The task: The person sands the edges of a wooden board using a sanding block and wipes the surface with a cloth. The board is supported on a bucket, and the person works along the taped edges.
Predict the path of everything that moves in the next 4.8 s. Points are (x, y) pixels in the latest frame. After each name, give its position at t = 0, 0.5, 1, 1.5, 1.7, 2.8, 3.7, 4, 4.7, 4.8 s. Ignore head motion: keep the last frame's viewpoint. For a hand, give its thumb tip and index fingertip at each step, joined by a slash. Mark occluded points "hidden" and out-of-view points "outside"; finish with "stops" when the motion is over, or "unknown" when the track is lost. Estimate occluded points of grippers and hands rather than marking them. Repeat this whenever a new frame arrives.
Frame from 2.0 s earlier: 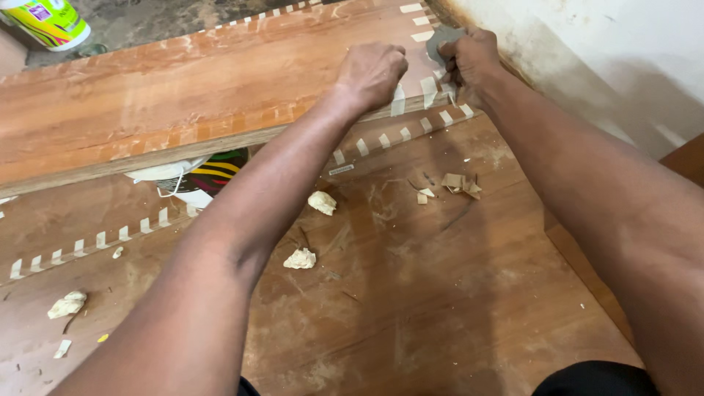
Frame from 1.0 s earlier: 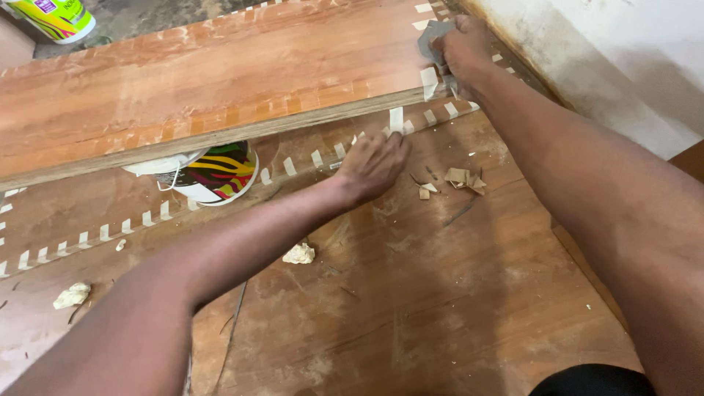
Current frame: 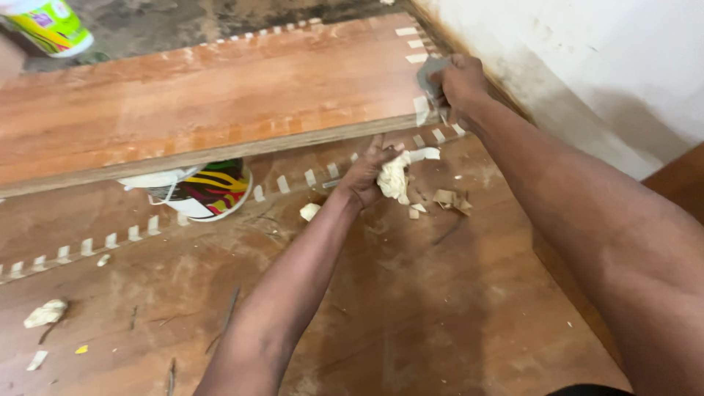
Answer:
small flat sanding block: (432, 75) (437, 83) (433, 84) (441, 70) (442, 66) (445, 90) (447, 76) stops
crumpled wad of masking tape: (394, 176) (385, 164) (382, 157) (394, 175) hidden hidden (418, 163) (423, 159) (417, 168) (414, 184)
left hand: (398, 152)/(382, 133) (379, 131)/(388, 138) (377, 114)/(377, 125) (403, 120)/(396, 141) (398, 96)/(406, 96) (470, 162)/(461, 155) (416, 133)/(413, 136) (414, 129)/(412, 128) (409, 144)/(412, 141) (407, 154)/(409, 150)
right hand: (436, 77)/(439, 78) (436, 85)/(438, 77) (431, 88)/(432, 83) (438, 78)/(439, 68) (441, 66)/(444, 60) (446, 92)/(446, 80) (449, 79)/(447, 70) stops

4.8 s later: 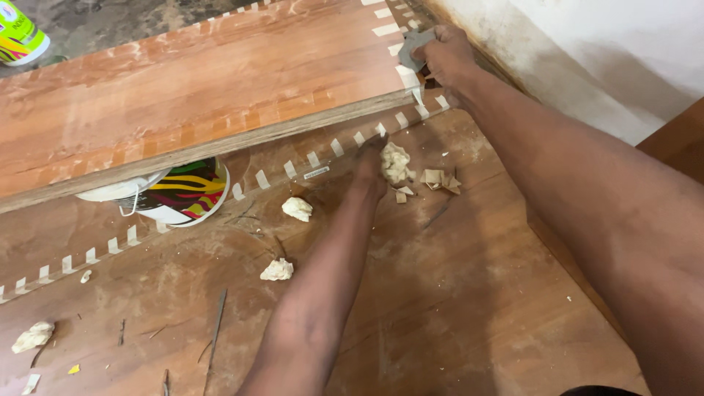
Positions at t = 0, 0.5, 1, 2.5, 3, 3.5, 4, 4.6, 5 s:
small flat sanding block: (414, 49) (415, 48) (415, 49) (422, 44) (426, 44) (427, 49) (433, 61) (431, 66) (428, 66)
crumpled wad of masking tape: (395, 163) (388, 160) (397, 136) (410, 127) (415, 118) (413, 122) (419, 115) stops
left hand: (384, 133)/(387, 127) (380, 138)/(387, 129) (388, 109)/(391, 105) (404, 101)/(402, 93) (403, 96)/(403, 88) (401, 100)/(403, 93) (405, 92)/(409, 86) (391, 92)/(408, 83) (405, 96)/(405, 87)
right hand: (414, 49)/(413, 42) (415, 45)/(416, 41) (415, 46)/(416, 39) (427, 36)/(424, 40) (431, 37)/(429, 39) (435, 42)/(432, 43) (445, 48)/(436, 52) (438, 53)/(431, 63) (437, 55)/(426, 64)

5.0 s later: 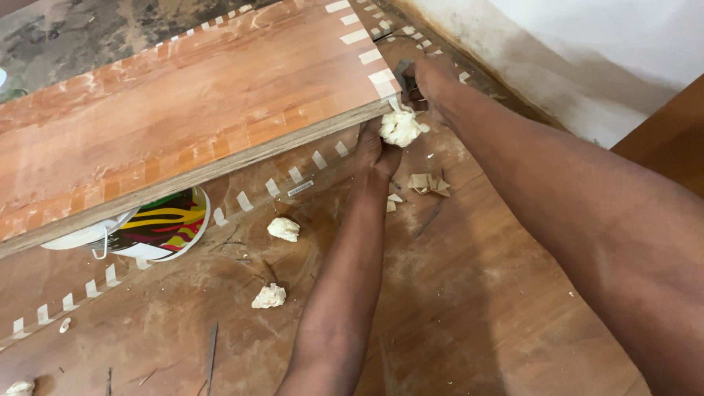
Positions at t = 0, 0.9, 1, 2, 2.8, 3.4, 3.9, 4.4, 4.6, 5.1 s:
small flat sanding block: (405, 76) (406, 68) (413, 67) (443, 39) (421, 55) (417, 55) (402, 59) (403, 59) (416, 104) (440, 233)
crumpled wad of masking tape: (400, 126) (405, 125) (407, 124) (434, 111) (366, 161) (403, 137) (356, 127) (354, 114) (353, 110) (351, 99)
left hand: (384, 108)/(383, 99) (387, 101)/(390, 95) (389, 99)/(393, 97) (407, 85)/(413, 86) (381, 144)/(366, 136) (387, 108)/(384, 107) (371, 123)/(349, 124) (370, 92)/(365, 98) (368, 83)/(367, 90) (376, 94)/(370, 76)
right hand: (413, 64)/(403, 74) (417, 56)/(412, 59) (427, 53)/(421, 59) (459, 32)/(450, 39) (436, 44)/(432, 51) (433, 41)/(428, 50) (417, 46)/(413, 55) (416, 45)/(411, 57) (412, 106)/(420, 105) (437, 231)/(433, 223)

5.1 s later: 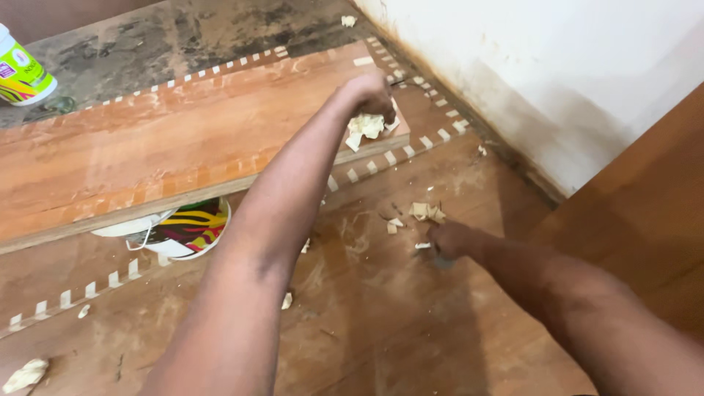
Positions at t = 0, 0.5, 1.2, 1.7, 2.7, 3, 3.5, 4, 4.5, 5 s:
long laminated wooden board: (181, 147) (181, 147) (181, 147) (181, 147) (181, 147) (181, 147) (150, 139) (188, 157) (212, 163) (201, 146)
small flat sanding block: (440, 255) (441, 248) (370, 185) (253, 84) (534, 105) (491, 108) (435, 136) (422, 205) hidden hidden
crumpled wad of masking tape: (366, 125) (318, 38) (339, 69) (214, 109) (505, 62) (458, 64) (390, 20) hidden hidden hidden
left hand: (389, 122)/(384, 107) (329, 6)/(315, 3) (333, 35)/(341, 27) (159, 64)/(217, 88) (524, 37)/(518, 39) (473, 51)/(451, 51) (402, 25)/(391, 31) (213, 135)/(212, 130) (215, 122)/(214, 115) (350, 202)/(301, 197)
right hand: (438, 253)/(434, 245) (442, 250)/(441, 245) (304, 118)/(302, 122) (271, 75)/(261, 88) (518, 84)/(513, 78) (484, 82)/(470, 65) (396, 98)/(410, 116) (395, 169)/(404, 175) (415, 164)/(430, 177) (341, 125)/(356, 111)

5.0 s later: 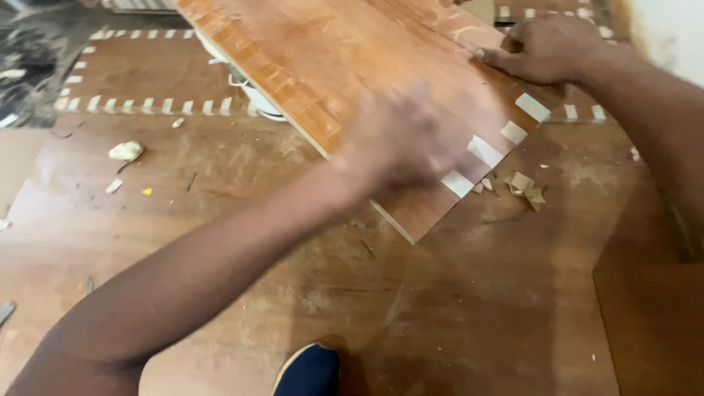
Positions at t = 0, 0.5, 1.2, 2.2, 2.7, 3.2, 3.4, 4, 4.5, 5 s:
long laminated wooden board: (319, 22) (372, 74) (268, 93) stops
small flat sanding block: hidden hidden (338, 106) (245, 150) (252, 143) (247, 145) (253, 145) (321, 113) stops
crumpled wad of masking tape: hidden hidden (170, 183) (180, 147) (185, 104) (150, 189) (170, 198) (225, 210) (250, 242) (267, 265)
left hand: (460, 156)/(407, 125) (409, 236)/(372, 200) (240, 218)/(212, 181) (210, 111)/(185, 117) (192, 109)/(182, 101) (210, 190)/(207, 175) (227, 188)/(216, 170) (257, 190)/(265, 191) (278, 260)/(280, 197) (292, 228)/(288, 240)
right hand: (486, 59)/(510, 49) (473, 72)/(492, 79) (298, 114)/(345, 109) (239, 162)/(240, 154) (252, 157)/(254, 151) (248, 157)/(243, 147) (254, 157)/(248, 149) (317, 125)/(313, 113) stops

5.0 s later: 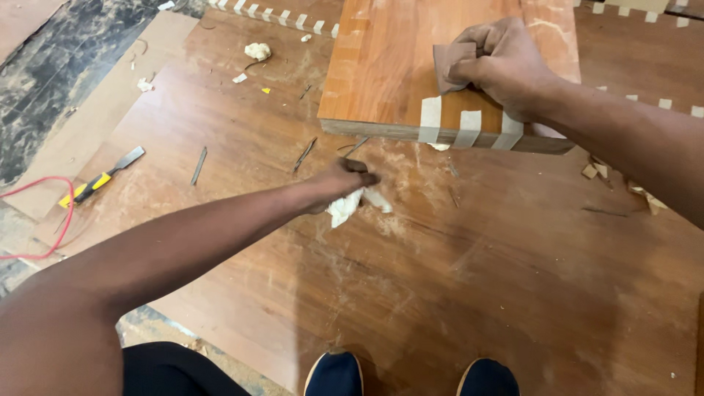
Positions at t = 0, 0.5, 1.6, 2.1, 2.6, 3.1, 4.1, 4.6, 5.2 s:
crumpled wad of masking tape: (347, 205) (363, 191) (390, 190) (388, 188) (380, 176) (380, 167) stops
left hand: (380, 178)/(371, 189) (381, 163)/(391, 139) (384, 154)/(384, 146) (382, 154)/(380, 150) (368, 144)/(375, 143) (379, 123)/(387, 130) (384, 124)/(386, 126) (385, 126)/(389, 130) (385, 122)/(386, 124)

